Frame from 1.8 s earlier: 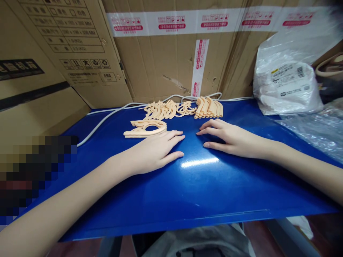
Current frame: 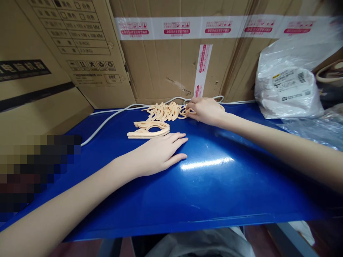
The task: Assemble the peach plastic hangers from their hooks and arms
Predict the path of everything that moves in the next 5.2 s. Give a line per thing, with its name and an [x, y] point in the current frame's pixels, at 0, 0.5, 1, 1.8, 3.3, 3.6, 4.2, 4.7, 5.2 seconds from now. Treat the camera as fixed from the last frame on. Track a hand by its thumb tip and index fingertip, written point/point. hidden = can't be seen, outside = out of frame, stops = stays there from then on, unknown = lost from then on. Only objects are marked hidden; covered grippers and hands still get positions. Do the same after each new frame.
peach plastic hanger hook: [190, 110] [188, 108] [189, 126] [191, 131] [192, 134] [191, 139] [188, 141] [200, 136] [212, 121]
peach plastic hanger arm: hidden hidden hidden hidden [231, 127] [216, 155] [213, 161] [213, 161] [209, 170]
peach plastic hanger arm: hidden hidden hidden hidden [233, 117] [217, 134] [215, 146] stops
left hand: [188, 156]/[188, 140] [188, 155]/[188, 140] [183, 131]/[177, 139] [190, 134]/[186, 139] [191, 153]/[191, 142] [188, 147]/[187, 149] [184, 142]/[182, 146] [198, 150]/[202, 134] [194, 152]/[190, 153]
right hand: [187, 113]/[189, 112] [187, 110]/[188, 111] [196, 138]/[195, 140] [203, 134]/[204, 134] [231, 132]/[237, 134] [223, 164]/[229, 161] [201, 143]/[191, 139] [206, 134]/[198, 135] [205, 128]/[202, 127]

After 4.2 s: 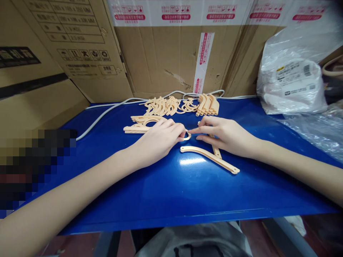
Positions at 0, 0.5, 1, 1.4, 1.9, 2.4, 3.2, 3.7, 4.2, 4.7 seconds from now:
peach plastic hanger hook: [186, 136] [199, 130] [211, 115] [210, 115] [206, 120] [208, 117] [203, 109] [202, 110] stops
peach plastic hanger arm: [211, 156] [211, 156] [206, 165] [173, 131] [177, 145] [185, 141] [190, 127] stops
left hand: [182, 137]/[180, 141] [196, 145]/[200, 127] [192, 147]/[188, 148] [179, 110]/[180, 116] [188, 148]/[185, 150] [190, 144]/[190, 143] [191, 130]/[196, 116] [189, 130]/[198, 120] stops
right hand: [199, 138]/[189, 134] [204, 128]/[196, 130] [204, 122]/[201, 121] [204, 126]/[200, 120] [203, 129]/[200, 116] [204, 126]/[202, 115] [200, 117]/[196, 105] [199, 117]/[196, 105] [200, 120]/[199, 106] [200, 120]/[198, 107]

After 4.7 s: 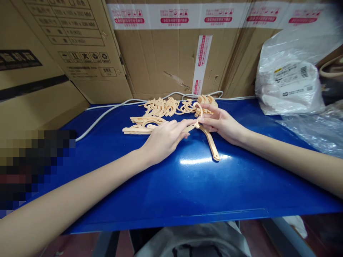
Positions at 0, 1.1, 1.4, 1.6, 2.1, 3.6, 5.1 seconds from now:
peach plastic hanger hook: [200, 113] [192, 107] [184, 111] [187, 112] [186, 114] [188, 115] [197, 122]
peach plastic hanger arm: [186, 130] [172, 144] [168, 148] [169, 148] [165, 147] [164, 147] [160, 141]
peach plastic hanger arm: [211, 141] [211, 142] [211, 130] [207, 125] [206, 131] [209, 129] [209, 132]
left hand: [187, 132]/[194, 122] [190, 130]/[188, 128] [189, 128]/[187, 130] [192, 128]/[188, 132] [188, 127]/[189, 130] [189, 128]/[186, 128] [188, 139]/[193, 137]
right hand: [197, 121]/[196, 108] [197, 126]/[203, 121] [204, 128]/[207, 130] [202, 123]/[201, 125] [194, 134]/[199, 135] [192, 137]/[192, 133] [191, 143]/[194, 141]

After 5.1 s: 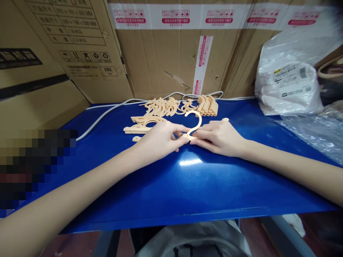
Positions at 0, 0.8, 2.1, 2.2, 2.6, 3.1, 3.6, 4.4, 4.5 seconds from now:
peach plastic hanger hook: [198, 122] [191, 120] [196, 127] [196, 127] [196, 127] [193, 124] [197, 121] stops
peach plastic hanger arm: [162, 141] [162, 141] [198, 138] [198, 138] [197, 138] [189, 138] [190, 136] stops
peach plastic hanger arm: [210, 131] [203, 123] [198, 122] [198, 122] [197, 123] [194, 121] [200, 117] [203, 116] [203, 115]
small peach plastic hanger clip: hidden hidden hidden hidden hidden [146, 112] [148, 111] [143, 98] [148, 102]
left hand: [189, 139]/[194, 136] [187, 135]/[189, 134] [184, 138]/[179, 138] [183, 138]/[179, 138] [158, 105]/[158, 108] [151, 112]/[145, 113] [151, 115]/[146, 112] [144, 106]/[140, 104] [148, 110]/[145, 108]
right hand: [192, 142]/[195, 141] [197, 130]/[193, 125] [205, 124]/[200, 124] [205, 124]/[200, 123] [200, 124]/[198, 124] [192, 139]/[193, 139] [193, 140]/[193, 138] stops

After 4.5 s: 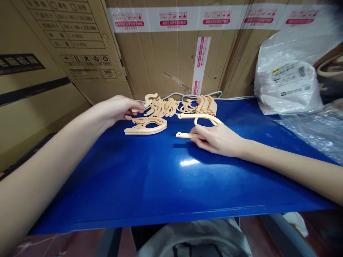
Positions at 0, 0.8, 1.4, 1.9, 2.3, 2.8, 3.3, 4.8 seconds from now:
small peach plastic hanger clip: [147, 103] [175, 141] [169, 132] [172, 136] [175, 138] [176, 139] [177, 141] [175, 143]
left hand: [147, 111]/[145, 110] [179, 151]/[175, 147] [175, 139]/[168, 135] [177, 140]/[171, 146] [181, 139]/[169, 150] [187, 144]/[169, 151] [181, 144]/[168, 144] [178, 144]/[162, 149]
right hand: [194, 140]/[193, 139] [193, 142]/[188, 136] [192, 142]/[187, 136] [192, 140]/[186, 134] [192, 141]/[188, 135] [193, 142]/[188, 136] [192, 142]/[185, 135] [191, 144]/[185, 138]

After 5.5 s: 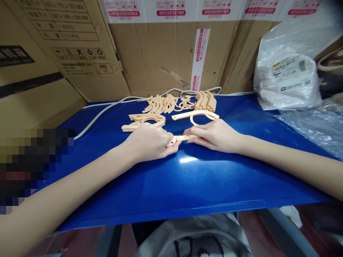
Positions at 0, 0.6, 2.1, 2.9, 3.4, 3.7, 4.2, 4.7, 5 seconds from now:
peach plastic hanger hook: [193, 119] [196, 113] [194, 126] [189, 131] [188, 133] [181, 145] [180, 142] stops
peach plastic hanger arm: [190, 137] [194, 135] [197, 151] [195, 145] [194, 146] [174, 148] [179, 128] stops
peach plastic hanger arm: [197, 112] [196, 107] [198, 113] [190, 124] [192, 124] [191, 143] [177, 151] [184, 149] [185, 148]
small peach plastic hanger clip: [173, 141] [170, 141] [179, 146] [180, 136] [182, 134] [179, 130] [183, 131] stops
left hand: [177, 141]/[161, 146] [176, 141]/[155, 150] [174, 138]/[181, 131] [178, 139]/[174, 137] [182, 141]/[179, 138] [179, 138]/[174, 136] [176, 133]/[176, 134] stops
right hand: [190, 141]/[183, 135] [198, 123]/[196, 125] [202, 120]/[195, 122] [194, 129]/[190, 134] [200, 136]/[189, 136] [191, 157]/[183, 140] [190, 143]/[194, 141] [191, 115]/[194, 124] [183, 109]/[180, 108]

